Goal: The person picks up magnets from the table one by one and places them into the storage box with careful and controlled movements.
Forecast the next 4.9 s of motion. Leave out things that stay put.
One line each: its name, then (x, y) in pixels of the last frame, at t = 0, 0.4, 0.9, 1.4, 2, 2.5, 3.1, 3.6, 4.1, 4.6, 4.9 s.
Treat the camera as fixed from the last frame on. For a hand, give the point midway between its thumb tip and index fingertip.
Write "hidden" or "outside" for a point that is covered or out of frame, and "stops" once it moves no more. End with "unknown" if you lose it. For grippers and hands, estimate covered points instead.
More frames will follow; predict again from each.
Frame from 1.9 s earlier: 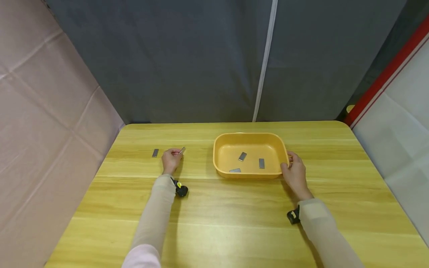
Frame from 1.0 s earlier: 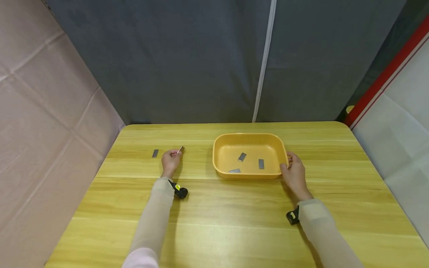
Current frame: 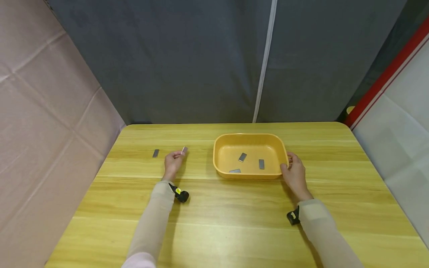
small gray rectangular magnet: (184, 150) (188, 149) (195, 146) (205, 143) (217, 144) (222, 144) (229, 144) (231, 147) (230, 149) hidden hidden
left hand: (182, 154) (186, 153) (192, 151) (203, 148) (214, 148) (220, 148) (227, 149) (229, 151) (227, 155) (225, 152) (225, 152)

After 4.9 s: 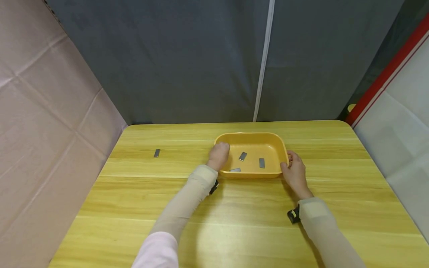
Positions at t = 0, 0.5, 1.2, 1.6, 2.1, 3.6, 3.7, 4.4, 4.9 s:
left hand: (225, 152) (225, 153) (226, 156) (226, 156) (230, 153) (200, 141) (196, 141) (172, 150) (162, 155)

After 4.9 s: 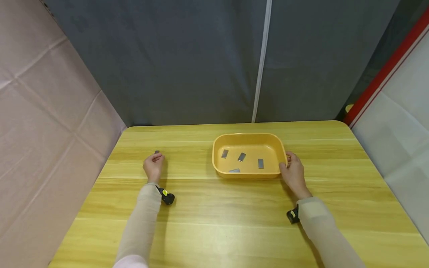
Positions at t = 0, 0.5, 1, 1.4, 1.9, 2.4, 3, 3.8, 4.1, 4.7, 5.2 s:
left hand: (161, 156) (153, 160) stops

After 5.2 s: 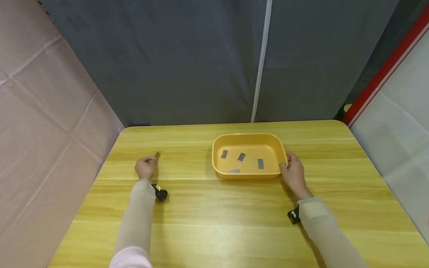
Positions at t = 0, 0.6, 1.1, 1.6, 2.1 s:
small gray rectangular magnet: (157, 155) (161, 151) (173, 149) (186, 145) (201, 142)
left hand: (153, 160) (159, 157) (172, 152) (185, 148) (200, 146)

